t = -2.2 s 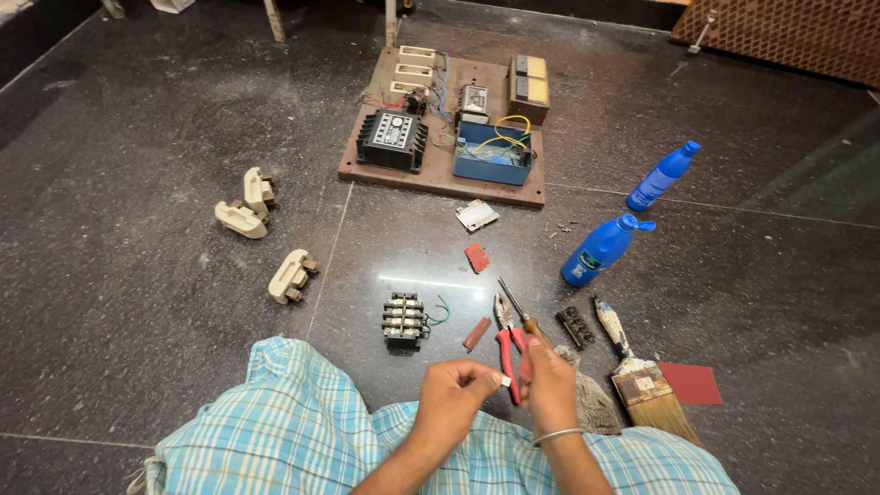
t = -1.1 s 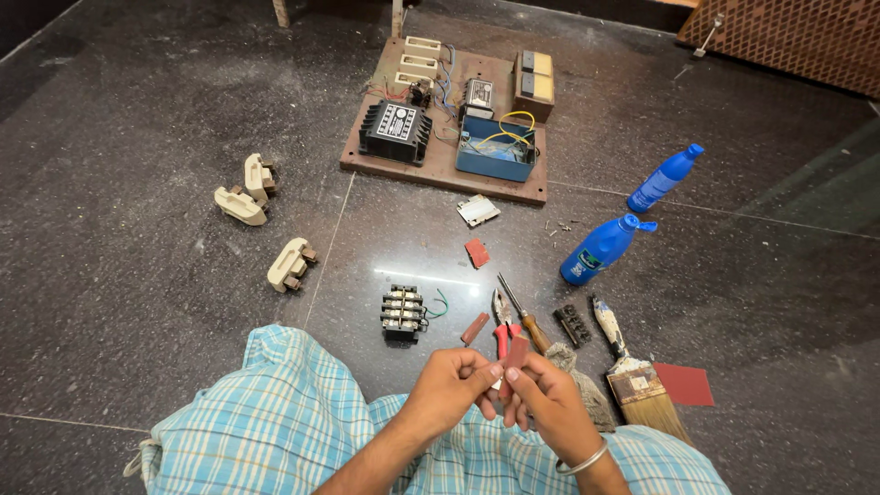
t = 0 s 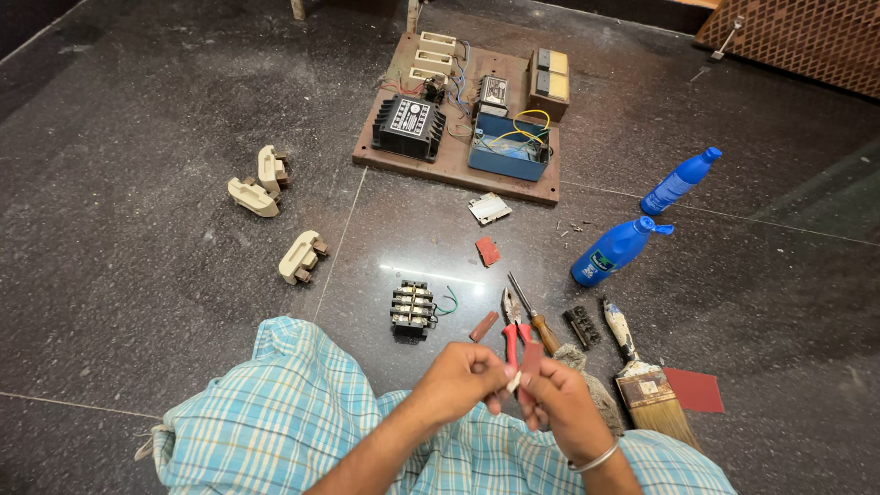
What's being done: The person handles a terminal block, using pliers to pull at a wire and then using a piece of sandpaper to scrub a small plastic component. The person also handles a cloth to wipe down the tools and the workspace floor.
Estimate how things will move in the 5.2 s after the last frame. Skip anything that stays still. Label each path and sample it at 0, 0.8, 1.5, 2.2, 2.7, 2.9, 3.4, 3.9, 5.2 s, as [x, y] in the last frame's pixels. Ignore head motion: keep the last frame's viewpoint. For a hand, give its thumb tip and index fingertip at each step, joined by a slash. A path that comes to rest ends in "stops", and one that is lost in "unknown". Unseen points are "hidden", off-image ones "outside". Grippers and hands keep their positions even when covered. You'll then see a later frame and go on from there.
small silvery metal contact piece: [514, 382] [502, 355] [505, 357] [508, 360] [508, 356] [508, 355] hidden hidden [506, 354]
folded red sandpaper strip: [529, 366] [516, 355] [518, 354] [523, 358] [509, 365] [523, 357] [522, 355] [507, 371] [514, 365]
left hand: [516, 383]/[509, 392] [497, 359]/[503, 361] [498, 361]/[507, 361] stops
right hand: [526, 375]/[517, 384] [520, 363]/[526, 327] [517, 352]/[529, 334] [526, 355]/[531, 337] [514, 356]/[529, 345] [525, 353]/[539, 339] [523, 352]/[532, 337] [513, 362]/[527, 344] [523, 353]/[529, 344]

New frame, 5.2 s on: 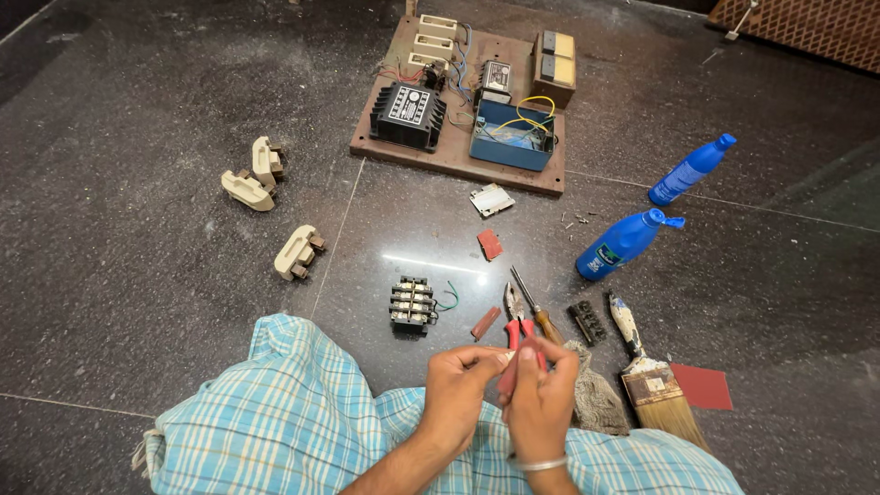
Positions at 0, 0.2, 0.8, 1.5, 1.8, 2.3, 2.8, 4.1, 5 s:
folded red sandpaper strip: [517, 366] [499, 380] [498, 374] [497, 379] [527, 364] [543, 343] [521, 375] [513, 383] [515, 379]
right hand: [526, 354]/[533, 343] [517, 361]/[523, 354] [512, 358]/[519, 352] [516, 362]/[519, 357] [552, 348]/[548, 343] [561, 371]/[561, 356] [527, 366]/[521, 359] [536, 359]/[534, 367] [536, 351]/[537, 359]

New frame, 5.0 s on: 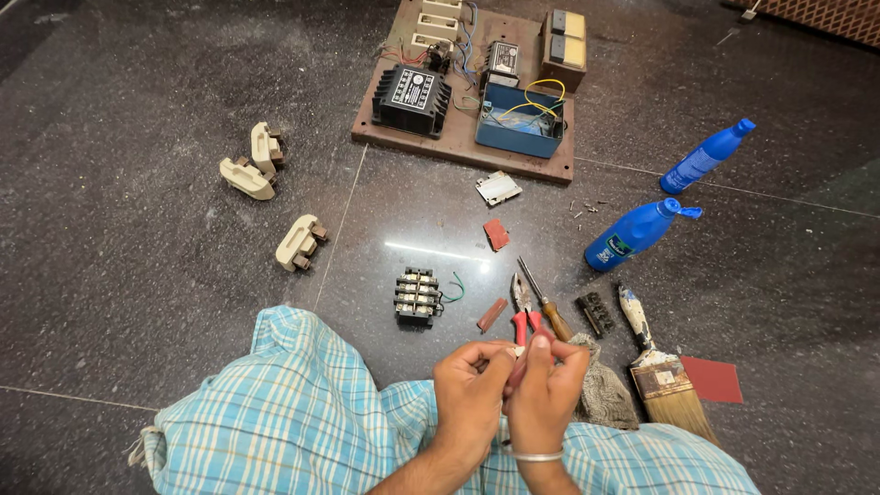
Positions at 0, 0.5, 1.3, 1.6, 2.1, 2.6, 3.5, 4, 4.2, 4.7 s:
small silvery metal contact piece: [518, 351] [515, 344] [510, 335] [509, 339] [499, 341] [508, 336] [518, 339] hidden hidden hidden
folded red sandpaper strip: [518, 370] [512, 369] [506, 361] [505, 366] [498, 369] [510, 362] [534, 365] [527, 368] [543, 365] [543, 345]
left hand: [508, 356]/[517, 355] [510, 352]/[518, 353] [501, 347]/[513, 346] [501, 348]/[511, 345] [493, 342]/[504, 344] [502, 345]/[513, 343] [515, 345]/[523, 351] [517, 352]/[521, 355] [516, 337]/[512, 360] [510, 329]/[510, 358]
right hand: [541, 341]/[541, 350] [532, 344]/[535, 352] [524, 335]/[523, 346] [523, 337]/[521, 345] [511, 345]/[512, 345] [517, 345]/[513, 335] [540, 343]/[518, 335] [533, 347]/[518, 346] [555, 337]/[530, 333] [542, 345]/[532, 349]

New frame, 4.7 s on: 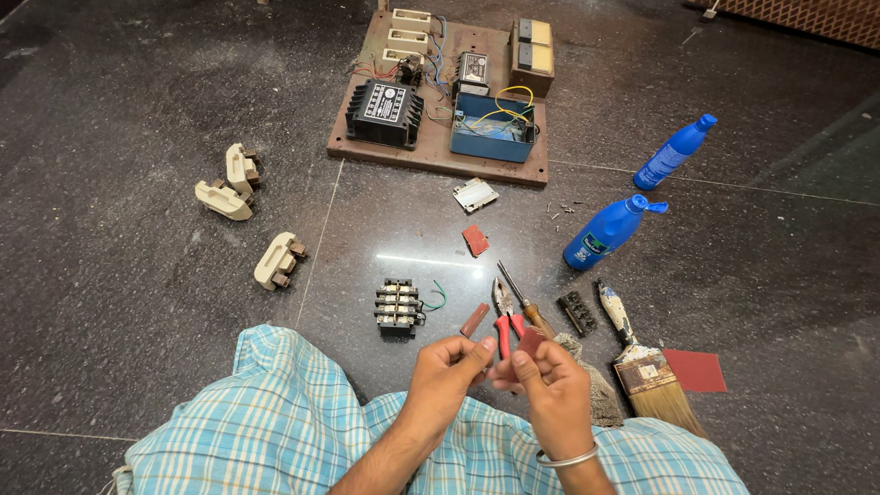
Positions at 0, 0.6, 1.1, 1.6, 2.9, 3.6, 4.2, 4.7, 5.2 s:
small silvery metal contact piece: hidden hidden hidden hidden hidden hidden [499, 351] [530, 347] [509, 359]
folded red sandpaper strip: [524, 352] [534, 345] [541, 347] [529, 353] [509, 358] [498, 353] [488, 348] [501, 370] [473, 396]
left hand: [487, 339]/[490, 368] [491, 341]/[489, 370] [487, 339]/[489, 368] [491, 346]/[493, 369] [495, 364]/[499, 353] [500, 366]/[492, 350] [490, 352]/[501, 351] [489, 351]/[495, 353] [488, 357]/[501, 360]
right hand: [522, 352]/[513, 357] [530, 347]/[516, 365] [536, 347]/[521, 361] [515, 356]/[508, 354] [510, 363]/[515, 360] [511, 366]/[513, 317] [507, 361]/[500, 348] [536, 357]/[540, 348] [514, 373]/[520, 369]

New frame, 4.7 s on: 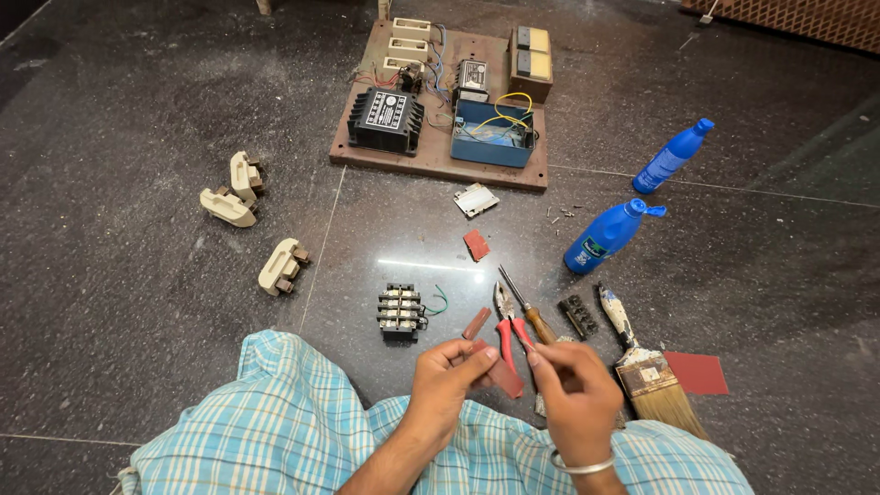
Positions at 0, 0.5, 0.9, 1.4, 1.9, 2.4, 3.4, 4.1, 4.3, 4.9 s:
small silvery metal contact piece: [529, 349] [508, 361] [483, 343] [478, 347] hidden hidden hidden [479, 352] [485, 352] [502, 361]
folded red sandpaper strip: [502, 373] [473, 399] hidden hidden hidden hidden [468, 372] hidden hidden hidden
dirty grey cloth rag: [561, 385] [561, 385] [556, 380] [547, 393] [491, 378] [497, 404] [492, 396] [562, 406] [554, 394] [584, 389]
left hand: [489, 353]/[495, 355] [488, 360]/[501, 363] [475, 344]/[481, 349] [466, 349]/[477, 351] [490, 369]/[494, 377] [496, 371]/[501, 380] [501, 376]/[494, 371] [469, 348]/[471, 350] [471, 350]/[476, 353] [484, 357]/[496, 367]
right hand: [536, 360]/[540, 351] [514, 375]/[519, 371] [548, 396]/[573, 358] [552, 402]/[552, 362] [510, 375]/[511, 351] [505, 351]/[513, 355] [503, 368]/[500, 353] [565, 403]/[581, 366] [549, 364]/[569, 326] [512, 373]/[515, 366]

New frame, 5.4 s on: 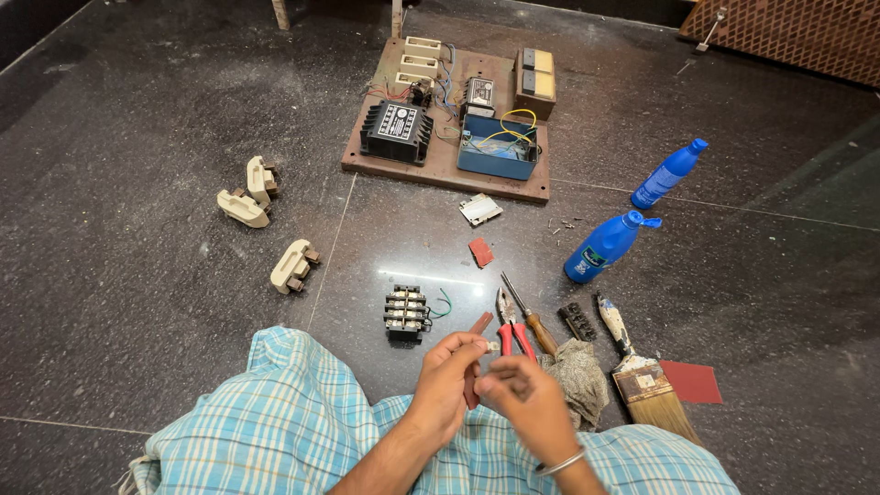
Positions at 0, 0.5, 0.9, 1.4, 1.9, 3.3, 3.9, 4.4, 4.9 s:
folded red sandpaper strip: [472, 386] [514, 364] [503, 353] [511, 363] [524, 367] [510, 369] [511, 359] [508, 354] [507, 346]
left hand: [481, 345]/[489, 347] [472, 343]/[478, 347] [488, 350]/[489, 360] [497, 354]/[503, 354] [491, 347]/[497, 347] stops
right hand: [484, 386]/[487, 366] [524, 363]/[518, 364] [511, 363]/[502, 351] [517, 361]/[505, 362] [531, 358]/[517, 354] [516, 360]/[504, 366] [515, 356]/[507, 369] [510, 354]/[501, 362] [507, 347]/[506, 355]

